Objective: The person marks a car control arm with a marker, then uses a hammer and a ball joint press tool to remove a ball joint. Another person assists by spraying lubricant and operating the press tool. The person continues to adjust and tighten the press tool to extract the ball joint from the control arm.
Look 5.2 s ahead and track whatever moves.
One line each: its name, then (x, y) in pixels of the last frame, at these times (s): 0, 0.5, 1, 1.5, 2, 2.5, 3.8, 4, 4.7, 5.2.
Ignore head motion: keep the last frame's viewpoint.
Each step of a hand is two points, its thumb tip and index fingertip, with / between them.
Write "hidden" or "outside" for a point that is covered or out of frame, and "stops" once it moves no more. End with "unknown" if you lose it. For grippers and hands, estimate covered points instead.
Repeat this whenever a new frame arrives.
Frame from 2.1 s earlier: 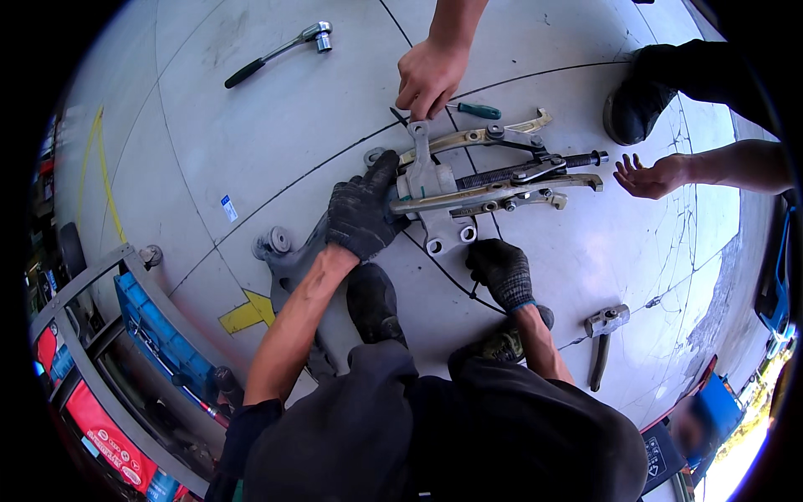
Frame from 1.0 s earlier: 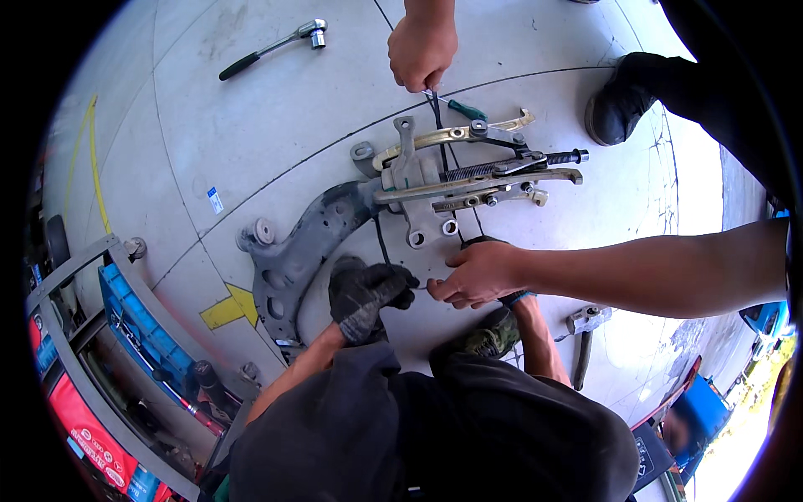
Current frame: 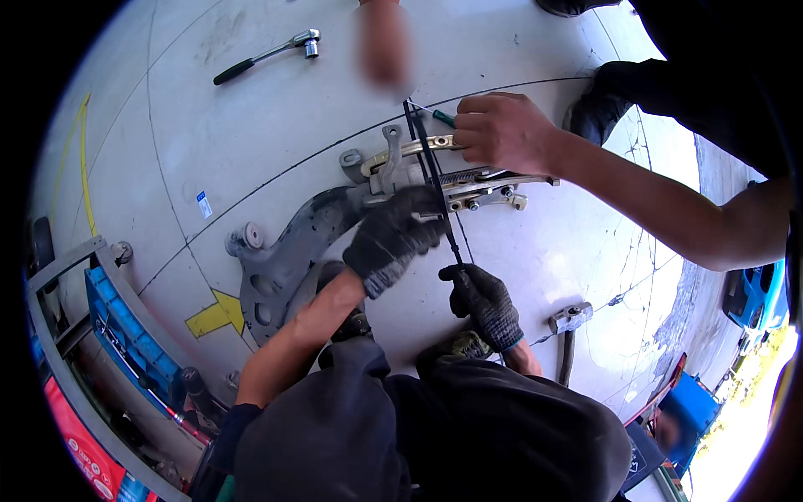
three-jaw puller press tool: (467, 179) (467, 179) (453, 181) (422, 188) (422, 188) (422, 188) (422, 188) (422, 188) (439, 191) (426, 188)
long black zip tie: (442, 207) (440, 201) (444, 192) (456, 226) (453, 227) (455, 232) (457, 243) (456, 242) (471, 233) (437, 187)
left hand: (440, 229)/(438, 202) (452, 246)/(450, 226) (455, 247)/(451, 226) (463, 247)/(455, 227) (461, 246)/(456, 232) (459, 246)/(457, 229) (455, 239)/(453, 229) (454, 234)/(450, 224) (453, 225)/(452, 223) (422, 211)/(439, 219)
right hand: (458, 277)/(444, 278) (452, 281)/(449, 280) (452, 212)/(461, 189) (455, 302)/(448, 307) (462, 303)/(455, 305) (461, 290)/(457, 284) (460, 279)/(455, 276) (459, 278)/(454, 276) (478, 161)/(471, 142) (461, 225)/(434, 208)

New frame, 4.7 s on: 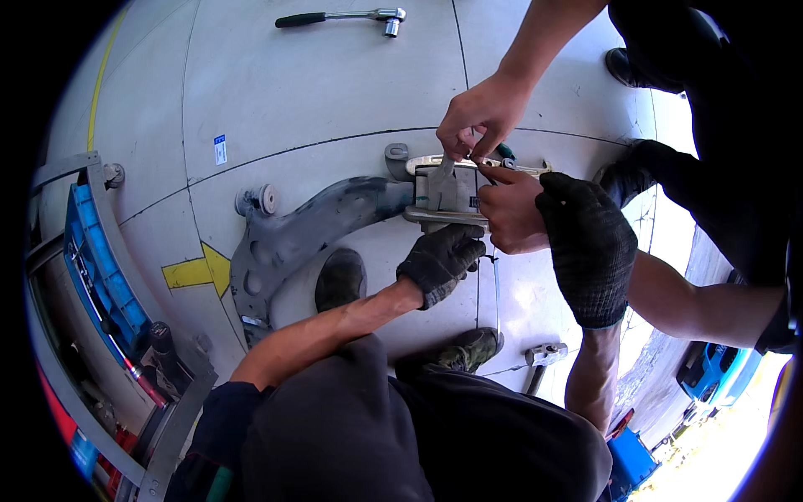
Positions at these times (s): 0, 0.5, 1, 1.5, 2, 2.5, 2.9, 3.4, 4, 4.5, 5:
grey car control arm: (320, 217) (320, 217) (320, 217) (325, 223) (326, 233) (320, 237) (313, 232) (303, 234) (319, 223) stops
three-jaw puller press tool: (474, 211) (468, 206) (451, 208) (464, 211) (477, 206) (509, 207) (511, 197) (492, 206) stops
long black zip tie: (489, 257) (476, 208) (455, 242) (463, 226) (474, 285) (482, 186) (473, 176) (456, 219) stops
left hand: (478, 246)/(474, 243) (456, 225)/(465, 236) (407, 163)/(413, 141) (418, 182)/(432, 163) (417, 228)/(438, 152) (416, 211)/(434, 146) (418, 201)/(429, 150) (412, 212)/(430, 151) (400, 212)/(425, 171) (403, 218)/(427, 173) (399, 213)/(419, 155)
right hand: (542, 204)/(542, 186) (489, 250)/(471, 227) (479, 232)/(466, 214) (481, 236)/(465, 213) (483, 229)/(466, 209) (484, 231)/(466, 204) (478, 213)/(466, 196) (415, 284)/(416, 264) (446, 236)/(426, 223) (439, 234)/(421, 222) (428, 264)/(424, 264)

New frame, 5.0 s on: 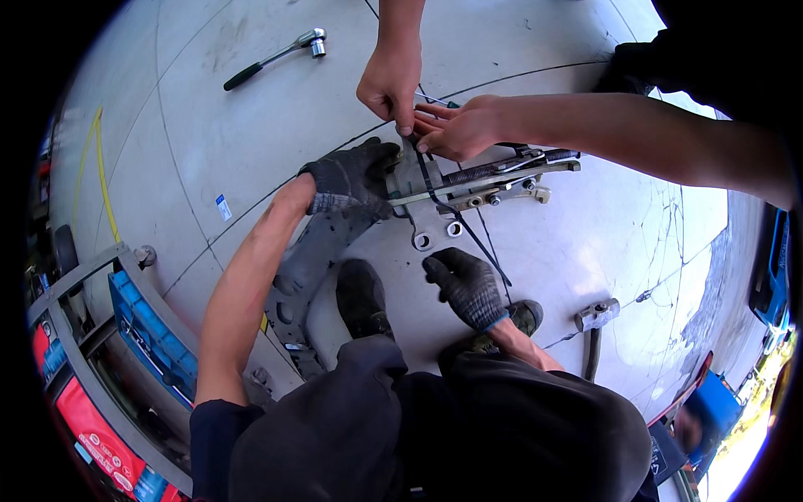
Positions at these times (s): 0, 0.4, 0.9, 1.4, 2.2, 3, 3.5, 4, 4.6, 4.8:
grey car control arm: (321, 238) (326, 234) (332, 231) (324, 237) (327, 242) (325, 243) (331, 244) (329, 241) (328, 270) (309, 243)
three-jaw puller press tool: (489, 174) (492, 170) (499, 172) (492, 165) (494, 166) (504, 165) (492, 173) (491, 173) stops
long black zip tie: (433, 193) (436, 188) (438, 189) (438, 189) (438, 189) (438, 189) (444, 193) (444, 191) (449, 191) (451, 188)
left hand: (387, 210)/(394, 148) (390, 207)/(398, 146) (398, 207)/(402, 153) (399, 214)/(403, 152) (394, 217)/(408, 153) (396, 218)/(406, 154) (389, 218)/(401, 149) (392, 219)/(400, 148) (392, 224)/(405, 147) (406, 218)/(404, 150)
right hand: (436, 251)/(436, 251) (459, 219)/(466, 212) (475, 214)/(479, 192) (467, 190)/(460, 172) (469, 190)/(461, 167) (429, 175)/(441, 165) (485, 214)/(490, 205) (467, 226)/(469, 223) (462, 228)/(458, 235) (466, 234)/(462, 233)

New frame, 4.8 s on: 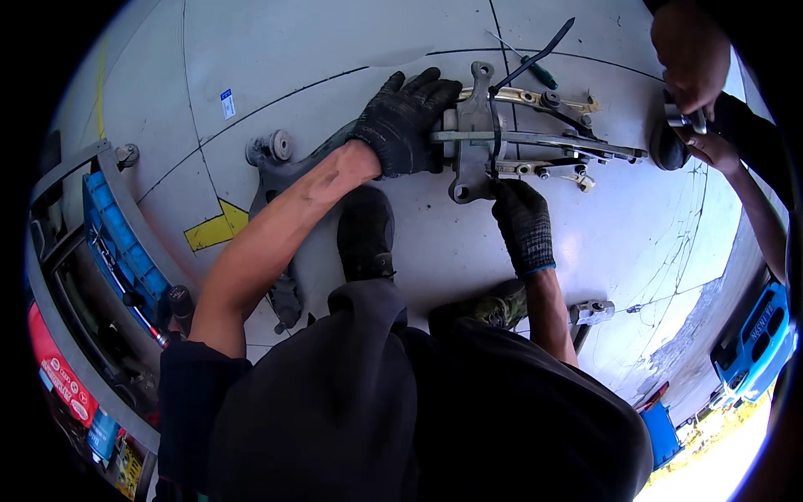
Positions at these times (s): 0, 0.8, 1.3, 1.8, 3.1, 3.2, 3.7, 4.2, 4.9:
grey car control arm: (320, 161) (322, 164) (320, 162) (326, 154) (328, 156) (326, 156) (314, 163) (342, 161) (339, 165)
three-jaw puller press tool: (537, 142) (538, 144) (541, 146) (543, 143) (545, 145) (544, 146) (535, 146) (548, 154) (545, 153)
left hand: (437, 158)/(458, 86) (458, 160)/(441, 85) (454, 157)/(443, 89) (449, 155)/(442, 90) (452, 157)/(444, 93) (452, 158)/(445, 92) (431, 151)/(439, 91) (489, 181)/(467, 95) (479, 174)/(468, 98)
right hand: (498, 193)/(492, 190) (497, 212)/(490, 199) (494, 193)/(487, 200) (490, 206)/(484, 198) (496, 205)/(486, 205) (497, 204)/(487, 202) (554, 152)/(553, 139) (517, 65)/(505, 74) (495, 81)/(486, 80)

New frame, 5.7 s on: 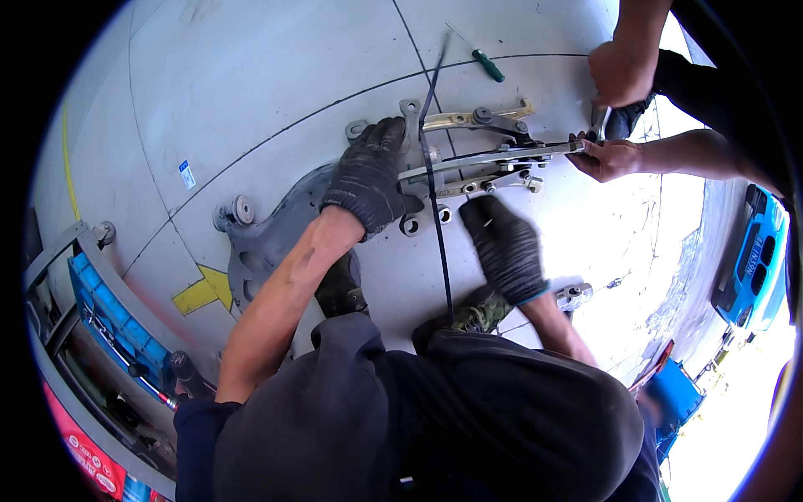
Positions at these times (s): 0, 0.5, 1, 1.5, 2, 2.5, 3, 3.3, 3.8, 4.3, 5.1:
grey car control arm: (296, 213) (298, 213) (295, 214) (286, 229) (287, 230) (283, 227) (275, 231) (287, 236) (290, 228) (286, 224) (292, 210)
three-jaw puller press tool: (489, 158) (486, 162) (484, 163) (479, 161) (487, 155) (494, 148) (474, 159) (474, 148) (469, 149) (463, 148) (467, 141)
left hand: (413, 201)/(396, 121) (410, 202)/(419, 134) (403, 206)/(415, 134) (389, 200)/(372, 147) (383, 194)/(373, 149) (384, 196)/(371, 144) (369, 202)/(365, 140) (378, 183)/(369, 128) (379, 188)/(363, 133) (378, 192)/(361, 130) (380, 186)/(359, 124)
right hand: (458, 210)/(462, 201) (432, 230)/(421, 223) (434, 221)/(428, 220) (449, 228)/(445, 207) (414, 184)/(401, 172) (421, 182)/(404, 167) (495, 211)/(493, 196) (459, 193)/(451, 197) (443, 188)/(433, 196) (442, 184)/(430, 201) (451, 197)/(440, 212)

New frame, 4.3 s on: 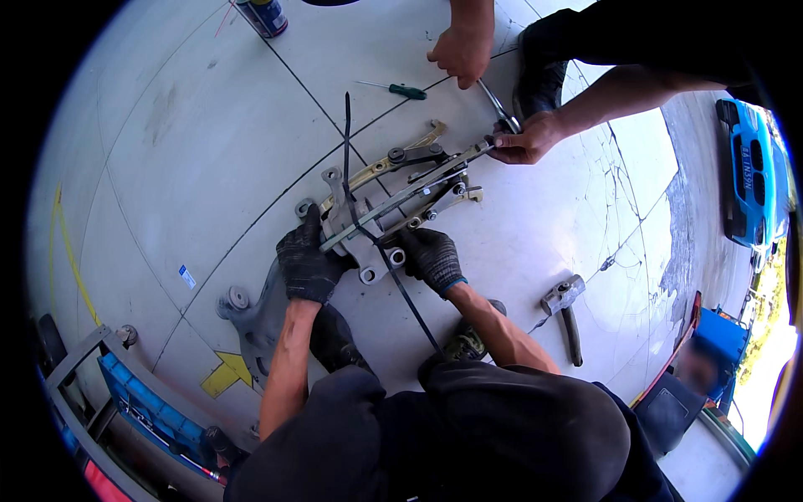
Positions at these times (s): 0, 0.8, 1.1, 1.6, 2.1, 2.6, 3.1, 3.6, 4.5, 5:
grey car control arm: (274, 301) (277, 288) (271, 298) (278, 307) (278, 307) (266, 309) (254, 311) (265, 335) (337, 309) (333, 294)
three-jaw puller press tool: (408, 191) (410, 184) (405, 185) (406, 183) (400, 184) (398, 178) (386, 183) (383, 179) (389, 170) (380, 168)
left hand: (346, 254)/(313, 206) (347, 248)/(310, 201) (348, 248)/(307, 199) (327, 255)/(295, 207) (302, 244)/(285, 216) (272, 318)/(237, 276) (242, 316)/(224, 306) (243, 336)/(247, 342) (339, 185)/(335, 171) (356, 212)/(355, 183)
right hand: (400, 230)/(397, 248) (413, 238)/(410, 256) (409, 245)/(403, 251) (381, 258)/(377, 262) (377, 263)/(370, 264) (387, 268)/(405, 237) (327, 277)/(317, 266) (330, 284)/(315, 271) (425, 147)/(427, 143) (427, 92)/(420, 107)

